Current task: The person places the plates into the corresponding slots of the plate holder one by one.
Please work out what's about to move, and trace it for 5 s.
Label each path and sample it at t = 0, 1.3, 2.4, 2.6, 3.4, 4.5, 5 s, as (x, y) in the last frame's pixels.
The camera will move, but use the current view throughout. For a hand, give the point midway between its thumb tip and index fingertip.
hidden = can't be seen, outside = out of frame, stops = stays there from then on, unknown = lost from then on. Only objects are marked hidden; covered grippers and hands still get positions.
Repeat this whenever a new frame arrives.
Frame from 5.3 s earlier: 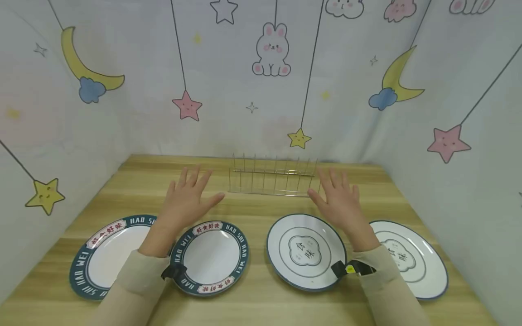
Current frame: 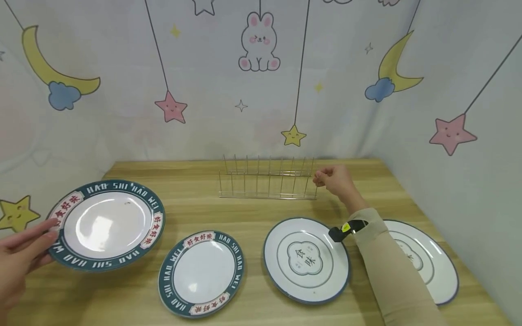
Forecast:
large green-rimmed plate: (106, 225) (156, 187) (177, 169) (179, 166) (193, 159) (208, 151) (216, 150)
left hand: (58, 222) (116, 185) (143, 170) (146, 167) (164, 159) (183, 145) (197, 142)

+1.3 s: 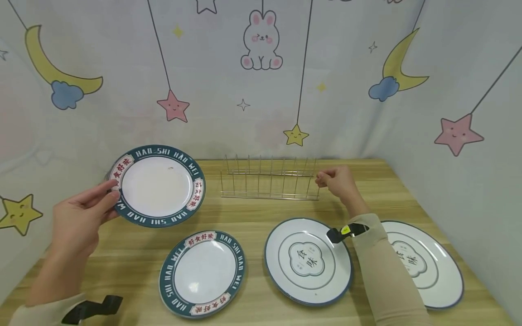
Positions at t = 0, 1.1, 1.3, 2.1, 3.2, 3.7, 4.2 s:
large green-rimmed plate: (157, 186) (178, 168) (180, 165) (194, 159) (209, 150) (217, 149) (220, 147)
left hand: (117, 184) (144, 169) (147, 166) (165, 158) (184, 144) (198, 141) (202, 140)

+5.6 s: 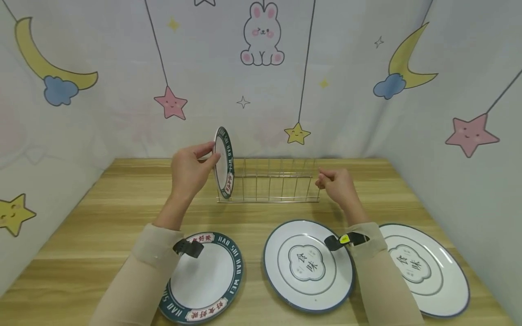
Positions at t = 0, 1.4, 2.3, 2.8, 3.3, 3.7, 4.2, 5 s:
left hand: (214, 149) (186, 170) (170, 206) (172, 219) (177, 229) (180, 235) (181, 245) (175, 247)

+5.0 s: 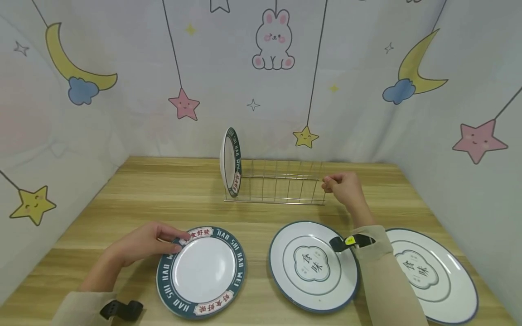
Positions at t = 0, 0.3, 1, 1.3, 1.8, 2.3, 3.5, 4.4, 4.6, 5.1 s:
small green-rimmed plate: (201, 272) (201, 266) (207, 241) (212, 227) (217, 205) (220, 182) (228, 155) (230, 150) (230, 149) (233, 145)
left hand: (184, 242) (183, 237) (182, 217) (183, 206) (184, 191) (184, 175) (200, 156) (211, 150) (212, 148) (214, 141)

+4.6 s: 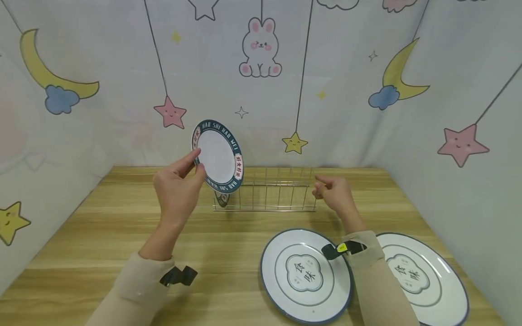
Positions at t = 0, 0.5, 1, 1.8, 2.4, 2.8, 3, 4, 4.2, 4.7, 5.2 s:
small green-rimmed plate: (217, 157) (220, 153) (222, 154) (227, 166) (234, 174) stops
left hand: (199, 157) (200, 149) (201, 145) (214, 155) (228, 166) (230, 169) (230, 171) (234, 177) (244, 187) (255, 199) (260, 208)

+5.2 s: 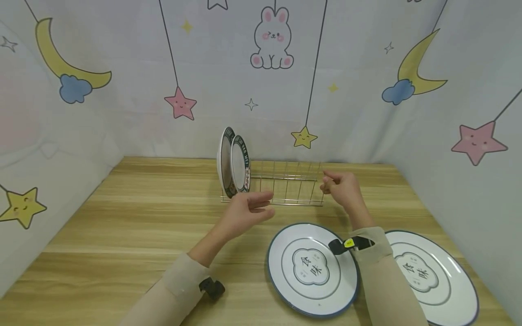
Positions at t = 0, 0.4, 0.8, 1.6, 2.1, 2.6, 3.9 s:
white plate with thin blue rim: (312, 268) (312, 268) (312, 268) (313, 269) (310, 268) (304, 266) (291, 245)
left hand: (269, 202) (277, 216) (279, 228) (282, 240) (281, 237) (273, 235) (264, 218)

